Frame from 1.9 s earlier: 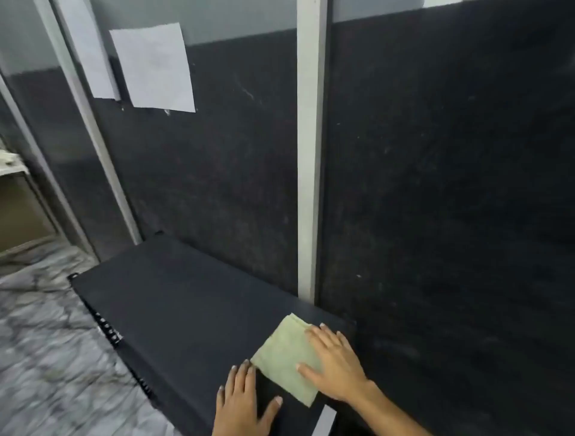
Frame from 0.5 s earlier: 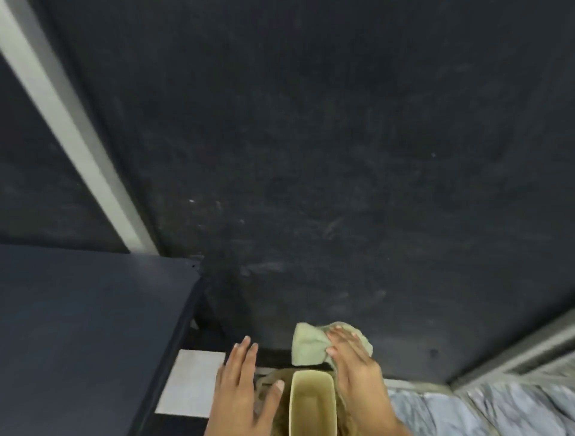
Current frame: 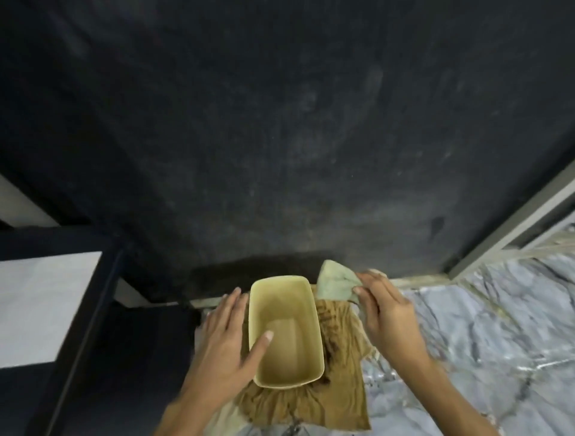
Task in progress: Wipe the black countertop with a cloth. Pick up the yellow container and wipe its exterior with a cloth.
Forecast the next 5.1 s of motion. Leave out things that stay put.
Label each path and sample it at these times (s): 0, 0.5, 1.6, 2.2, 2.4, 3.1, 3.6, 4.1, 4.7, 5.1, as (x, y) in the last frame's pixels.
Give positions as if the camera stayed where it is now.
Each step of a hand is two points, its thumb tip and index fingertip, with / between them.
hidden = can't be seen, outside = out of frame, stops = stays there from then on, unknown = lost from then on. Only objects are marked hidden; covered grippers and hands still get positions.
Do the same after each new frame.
light green cloth: (346, 284) (370, 346) (296, 344) (275, 328) (283, 341) (315, 331) (277, 327) (319, 338) (319, 343) (331, 347)
yellow plastic container: (286, 331) (285, 333) (288, 347) (284, 348) (283, 350) (282, 351) (283, 352) (279, 352) stops
left hand: (267, 327)/(242, 286) (344, 368)/(316, 328) (279, 371)/(280, 357) (277, 375)/(276, 352) (275, 380)/(273, 354) (276, 386)/(272, 358) (273, 389)/(270, 359) (270, 385)/(268, 366) (272, 388)/(269, 368) (270, 290)/(259, 297)
right hand: (360, 291)/(356, 280) (385, 359)/(385, 346) (299, 359)/(299, 344) (272, 329)/(271, 307) (277, 349)/(278, 323) (308, 328)/(316, 308) (260, 335)/(265, 309) (310, 337)/(319, 318) (313, 345)/(318, 324) (331, 344)/(331, 328)

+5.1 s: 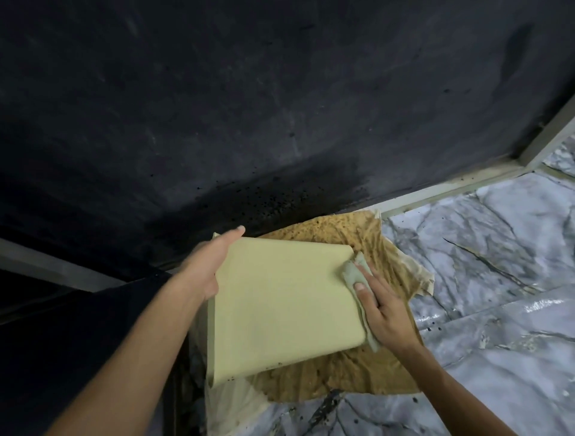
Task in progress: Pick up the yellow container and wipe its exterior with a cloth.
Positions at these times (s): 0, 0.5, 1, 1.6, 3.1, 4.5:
light green cloth: (361, 289) (381, 291) (434, 341) (287, 315) (347, 284) (387, 307)
yellow plastic container: (283, 306) (294, 336) (298, 336) (301, 330) (291, 331) (300, 335)
left hand: (249, 225)/(243, 242) (265, 280)/(264, 282) (264, 381)/(252, 335) (268, 377)/(241, 307) (266, 359)/(242, 305) (242, 281)/(247, 288)
right hand: (361, 285)/(356, 264) (382, 296)/(377, 267) (473, 337)/(447, 303) (261, 324)/(241, 290) (342, 295)/(340, 259) (393, 305)/(377, 282)

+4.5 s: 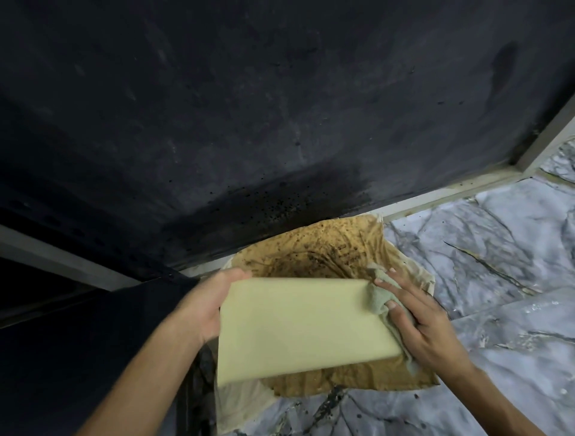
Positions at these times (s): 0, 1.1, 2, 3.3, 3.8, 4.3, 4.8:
light green cloth: (386, 303) (403, 310) (324, 284) (364, 318) (326, 386) (349, 332) (371, 278)
yellow plastic container: (305, 328) (294, 322) (294, 329) (295, 324) (298, 325) (292, 322) (294, 307)
left hand: (251, 278)/(256, 285) (267, 349)/(262, 318) (275, 370)/(257, 331) (274, 367)/(267, 329) (253, 309)/(262, 304) (233, 269)/(238, 275) (253, 285)/(260, 269)
right hand: (392, 301)/(377, 280) (423, 294)/(395, 277) (295, 286)/(296, 257) (360, 331)/(360, 301) (344, 398)/(328, 365) unknown

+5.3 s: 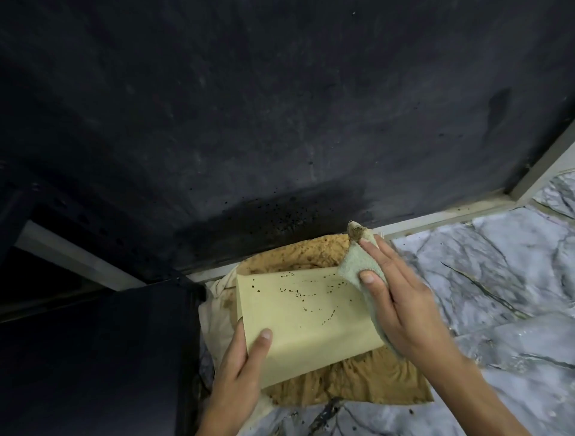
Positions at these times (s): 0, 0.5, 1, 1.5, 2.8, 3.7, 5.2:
light green cloth: (364, 270) (313, 300) (317, 294) (332, 305) (280, 289) (425, 306) (387, 248)
yellow plastic container: (310, 324) (322, 322) (320, 325) (321, 325) (327, 322) (321, 309) (296, 260)
left hand: (269, 327)/(266, 300) (270, 332)/(269, 304) (270, 341)/(264, 307) (267, 340)/(268, 313) (271, 329)/(257, 286) (260, 320)/(262, 292) (243, 321)/(215, 250)
right hand: (366, 272)/(362, 239) (297, 295)/(283, 267) (292, 296)/(286, 266) (299, 304)/(302, 273) (255, 293)/(249, 269) (428, 292)/(420, 298) (393, 256)/(380, 225)

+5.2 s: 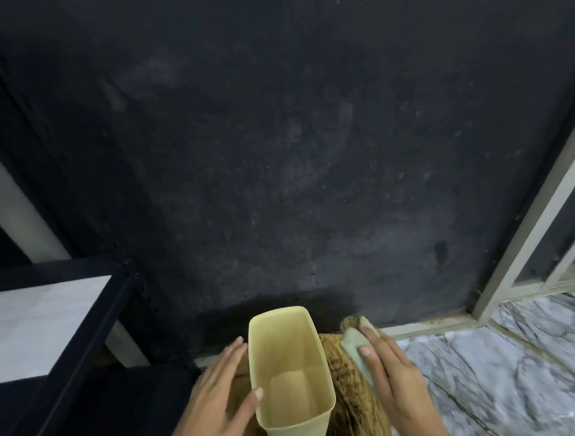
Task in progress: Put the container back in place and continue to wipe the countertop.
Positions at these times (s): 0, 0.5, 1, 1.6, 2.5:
light green cloth: (361, 346) (304, 136) outside hidden outside
right hand: (364, 352)/(357, 330) (316, 141)/(310, 112) unknown

